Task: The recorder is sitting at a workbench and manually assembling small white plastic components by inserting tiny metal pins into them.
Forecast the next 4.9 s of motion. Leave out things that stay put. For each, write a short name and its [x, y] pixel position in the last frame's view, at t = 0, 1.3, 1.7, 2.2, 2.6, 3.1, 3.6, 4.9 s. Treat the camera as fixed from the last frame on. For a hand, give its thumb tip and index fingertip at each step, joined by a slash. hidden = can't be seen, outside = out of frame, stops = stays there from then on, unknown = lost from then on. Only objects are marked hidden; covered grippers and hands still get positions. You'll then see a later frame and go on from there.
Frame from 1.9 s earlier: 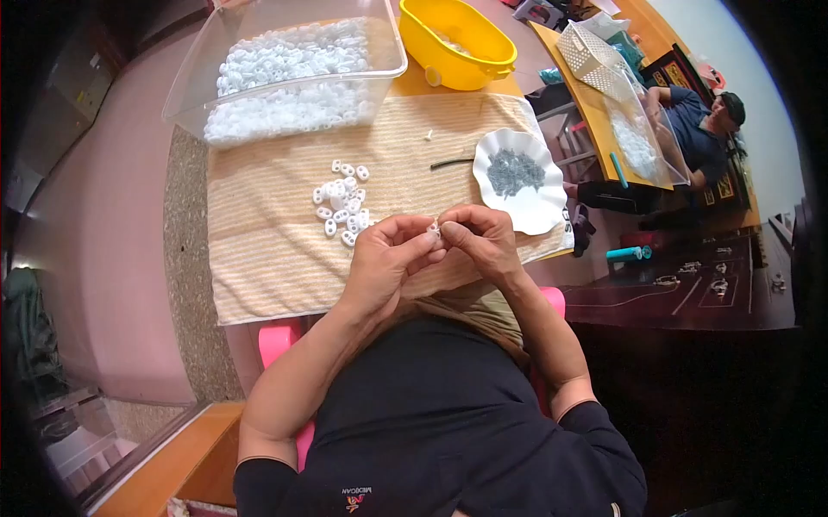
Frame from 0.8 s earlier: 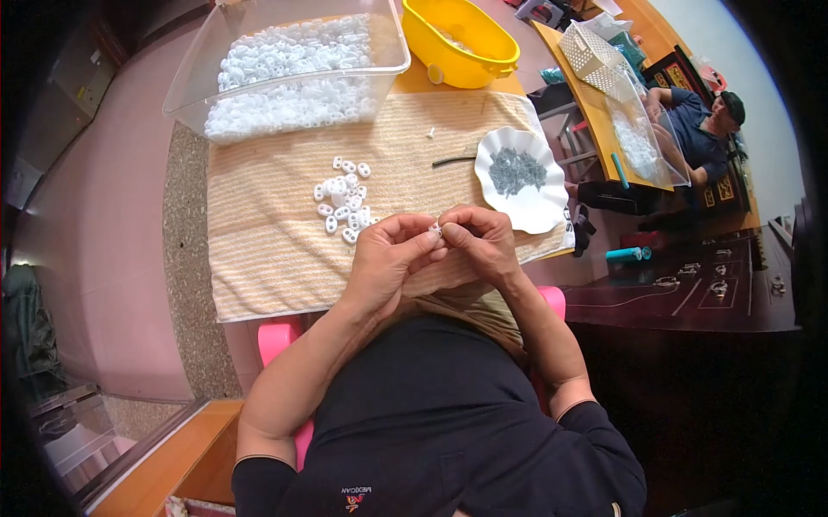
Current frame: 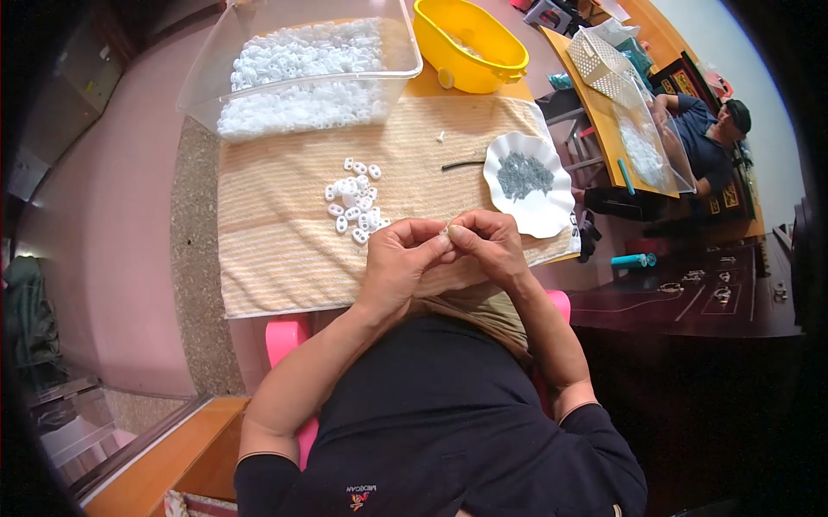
small white plastic housing: [445, 231] [435, 218] [434, 214] [427, 210] stops
left hand: [447, 238]/[448, 227] [429, 221]/[432, 210] [428, 220]/[429, 208] [423, 218]/[422, 205] stops
right hand: [453, 231]/[446, 236] [405, 174]/[404, 173] [385, 170]/[380, 166] [411, 180]/[408, 171] [441, 199]/[435, 188] [442, 215]/[432, 197] [445, 213]/[434, 199] [444, 208]/[435, 190]

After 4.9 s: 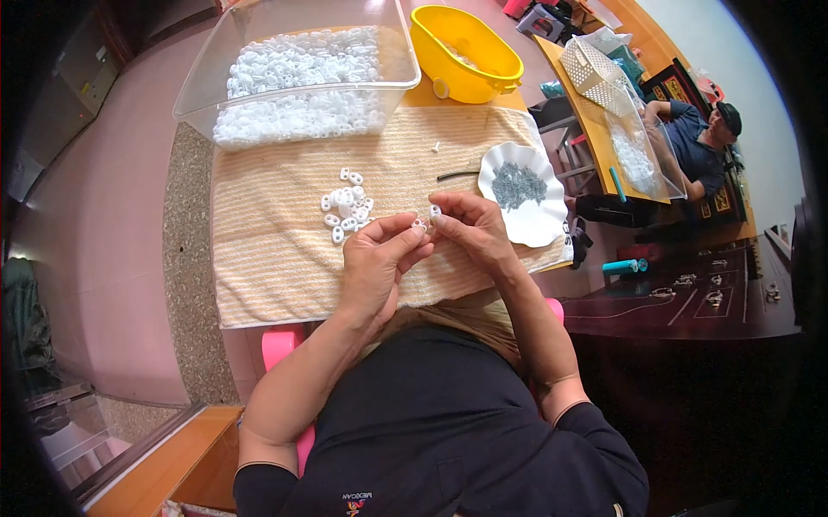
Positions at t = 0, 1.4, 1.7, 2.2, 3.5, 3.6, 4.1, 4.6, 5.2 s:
white oval two-hole cap: [435, 212] [438, 222] [431, 228] [434, 225] [436, 217] [436, 218] [436, 220] [435, 223] [431, 228]
right hand: [439, 219]/[430, 201] [439, 223]/[425, 210] [441, 227]/[428, 215] [441, 228]/[433, 214] [445, 227]/[432, 206] [445, 227]/[432, 207] [444, 227]/[432, 208] [442, 230]/[430, 211] [438, 237]/[429, 218]

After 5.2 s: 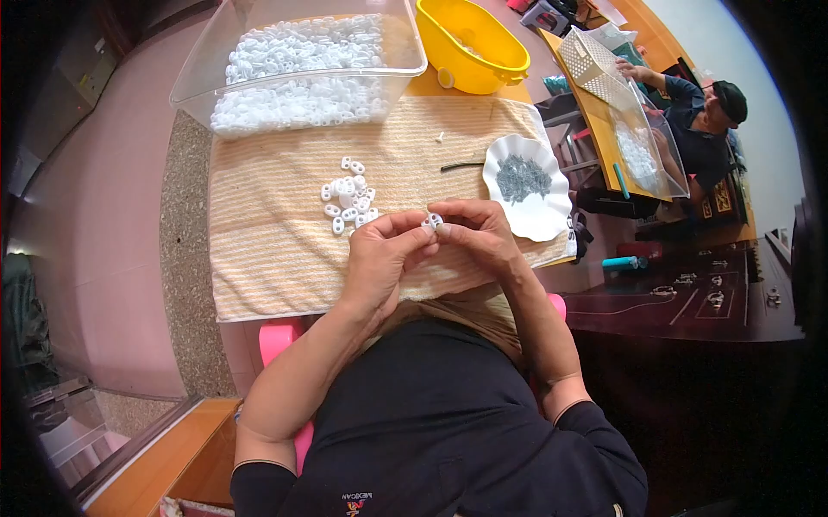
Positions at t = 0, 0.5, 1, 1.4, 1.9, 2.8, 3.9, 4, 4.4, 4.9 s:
small white plastic housing: [430, 224] [432, 225] [435, 224] [439, 223] [440, 226] [443, 230] [463, 192] [463, 194] [465, 193] [479, 179]
white oval two-hole cap: [435, 220] [436, 222] [439, 221] [442, 221] [441, 224] [444, 229] [463, 192] [463, 194] [465, 193] [479, 179]
left hand: [426, 227]/[427, 219] [428, 229]/[429, 220] [430, 228]/[430, 220] [428, 225]/[429, 217] [431, 229]/[430, 221] [437, 227]/[431, 232] [589, 498]/[578, 513] outside outside outside
right hand: [441, 229]/[432, 209] [443, 229]/[433, 211] [447, 230]/[433, 211] [449, 229]/[436, 209] [449, 233]/[437, 214] [451, 244]/[440, 218] [463, 196]/[462, 189] [462, 198]/[460, 190] [464, 198]/[464, 191] [474, 184]/[476, 174]

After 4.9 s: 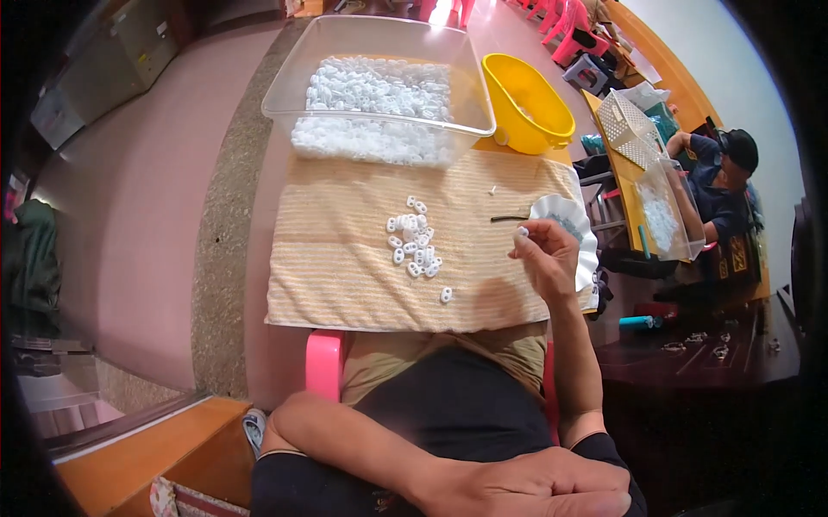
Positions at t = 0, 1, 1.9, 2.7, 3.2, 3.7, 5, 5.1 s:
small white plastic housing: hidden hidden hidden hidden hidden [480, 228] [464, 215] [467, 213]
left hand: [650, 507]/outside [611, 447]/[601, 431] [569, 298]/[557, 295] [554, 276]/[541, 274] [516, 236]/[507, 239] [482, 221]/[477, 219] [462, 216]/[463, 207] [462, 214]/[461, 206]
right hand: [518, 236]/[520, 227] [453, 302]/[447, 284] [482, 281]/[464, 265] [464, 260]/[441, 247] [452, 255]/[447, 237] [481, 228]/[480, 226] [519, 213]/[519, 202] [533, 214]/[533, 203]

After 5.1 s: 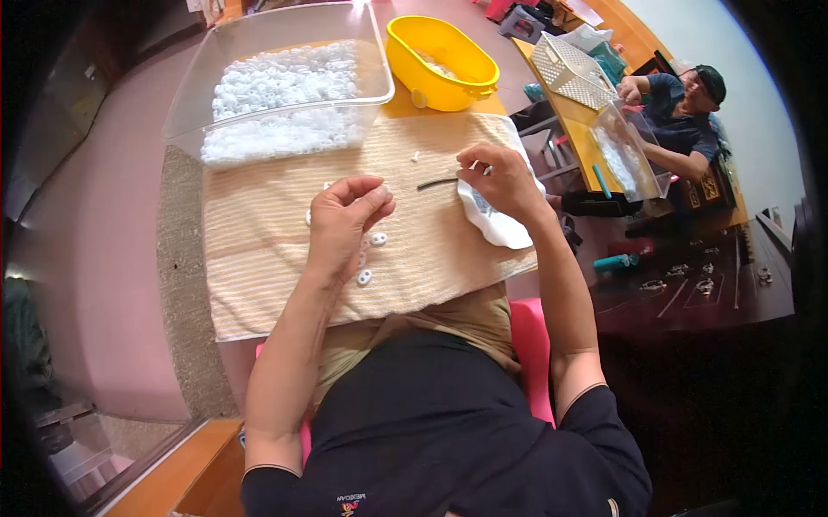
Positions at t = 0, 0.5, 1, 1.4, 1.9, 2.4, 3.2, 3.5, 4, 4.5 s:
small white plastic housing: [387, 187] [390, 189] [391, 188] [396, 191] [403, 197] [418, 205] [422, 212] stops
tiny metal pin: hidden hidden hidden hidden [485, 194] [438, 200] [425, 205] stops
left hand: [382, 190]/[381, 181] [385, 192]/[382, 184] [388, 195]/[387, 184] [392, 198]/[392, 185] [400, 202]/[399, 189] [413, 209]/[415, 198] [419, 215]/[421, 206] stops
right hand: [465, 174]/[463, 162] [506, 204]/[504, 194] [497, 214]/[489, 208] [497, 215]/[493, 211] [495, 208]/[489, 197] [447, 208]/[441, 202] [432, 210]/[426, 208] stops

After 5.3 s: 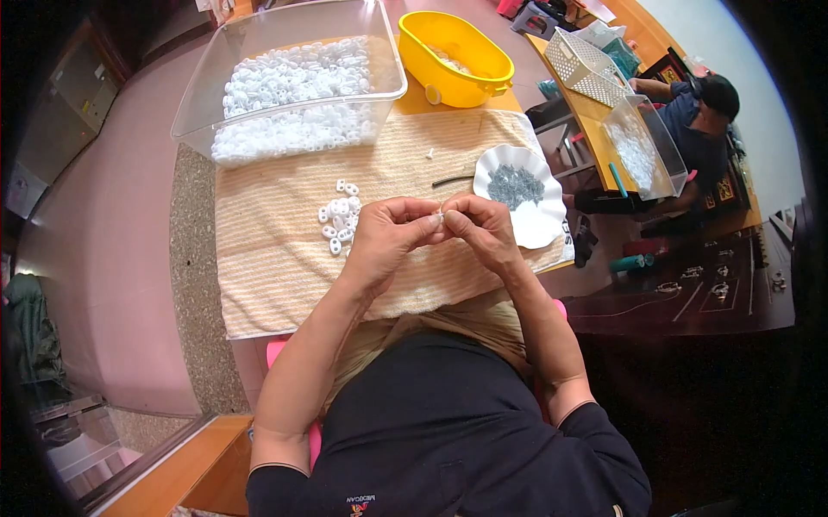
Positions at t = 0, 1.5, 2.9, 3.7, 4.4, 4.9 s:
small white plastic housing: [440, 216] [442, 216] [399, 179] [374, 169] [388, 175] hidden
white oval two-hole cap: [393, 237] [393, 237] [393, 237] [396, 244] [413, 228] [416, 226]
right hand: [450, 214]/[441, 218] [453, 212]/[445, 225] [443, 214]/[439, 210] [402, 245]/[405, 234] [424, 238]/[412, 221] [425, 234]/[417, 217]

